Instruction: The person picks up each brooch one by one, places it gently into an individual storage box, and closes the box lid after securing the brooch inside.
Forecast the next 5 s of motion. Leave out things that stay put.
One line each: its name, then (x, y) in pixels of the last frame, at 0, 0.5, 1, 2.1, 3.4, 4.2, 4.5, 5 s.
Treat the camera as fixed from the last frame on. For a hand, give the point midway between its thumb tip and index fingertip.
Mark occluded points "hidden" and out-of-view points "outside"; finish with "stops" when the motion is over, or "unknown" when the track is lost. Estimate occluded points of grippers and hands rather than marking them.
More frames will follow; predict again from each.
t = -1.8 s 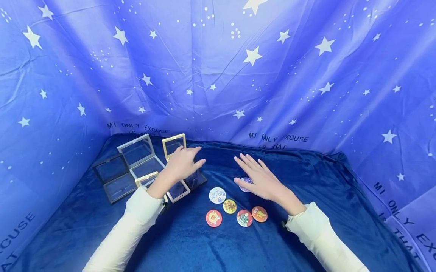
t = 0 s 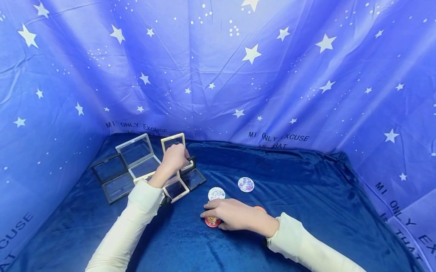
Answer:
small black display box: (192, 173) (193, 172) (196, 170) (196, 181) (200, 199) stops
red round brooch with yellow figure: (212, 220) (212, 220) (211, 220) (215, 209) (229, 186) (215, 195) (210, 200) (206, 203)
left hand: (192, 160) (196, 158) (197, 155) (201, 165) (208, 183) stops
right hand: (216, 223) (216, 223) (215, 221) (218, 211) (232, 189) (219, 197) (215, 201) (210, 206)

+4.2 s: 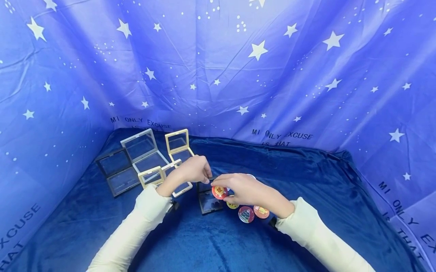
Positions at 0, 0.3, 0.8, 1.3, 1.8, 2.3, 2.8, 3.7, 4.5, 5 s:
red round brooch with yellow figure: (219, 191) (214, 196) (210, 199) stops
right hand: (223, 193) (218, 197) (214, 202) stops

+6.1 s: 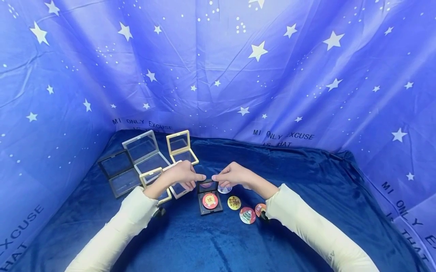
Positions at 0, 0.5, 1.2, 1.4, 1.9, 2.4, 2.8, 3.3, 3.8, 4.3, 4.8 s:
left hand: (206, 181) (207, 184) (208, 182) (208, 181) (209, 182) (208, 186) (208, 192) (207, 200) stops
right hand: (220, 180) (219, 181) (220, 181) (220, 182) (220, 182) (220, 184) (221, 191) (220, 195) (220, 197) stops

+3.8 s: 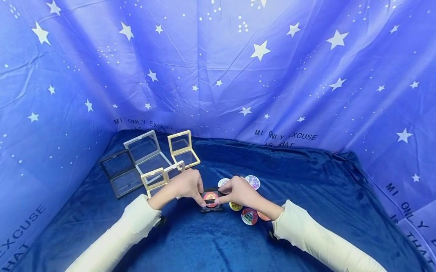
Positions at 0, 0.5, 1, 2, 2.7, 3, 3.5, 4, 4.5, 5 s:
left hand: (209, 202) (210, 201) (210, 202) (209, 205) (209, 205) (208, 205) (208, 203) (209, 200) (201, 169) (184, 161)
right hand: (221, 198) (222, 198) (222, 201) (222, 205) (222, 206) (223, 206) (222, 204) (225, 189) stops

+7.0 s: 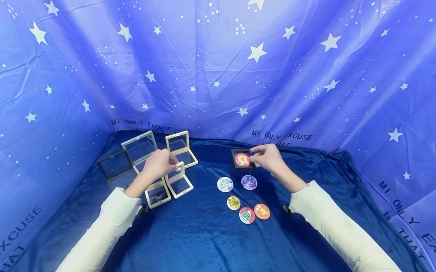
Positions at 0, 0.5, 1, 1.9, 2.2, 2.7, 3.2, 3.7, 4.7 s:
small black display box: (243, 159) (269, 153) (283, 155) (290, 163) stops
red round brooch with yellow figure: (243, 159) (269, 153) (282, 155) (290, 163) stops
small pale pink display box: (178, 181) (177, 180) (177, 180) (178, 179) (181, 178) (191, 180) (199, 189) (203, 193) (207, 193)
left hand: (183, 166) (182, 166) (182, 167) (184, 165) (187, 164) (198, 165) (207, 173) (211, 180) (216, 179)
right hand: (256, 155) (283, 149) (297, 153) (305, 160) (305, 162) (305, 163) (304, 163) (305, 161) (276, 150)

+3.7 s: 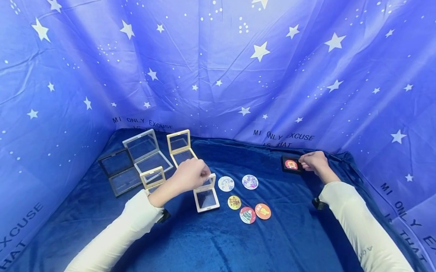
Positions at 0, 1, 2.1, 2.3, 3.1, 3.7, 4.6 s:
red round brooch with Christmas tree: (247, 215) (247, 215) (247, 215) (248, 215) (246, 216) (245, 215) (225, 193)
right hand: (306, 161) (278, 151) (250, 208) (251, 216) (252, 221) (252, 219) (225, 196)

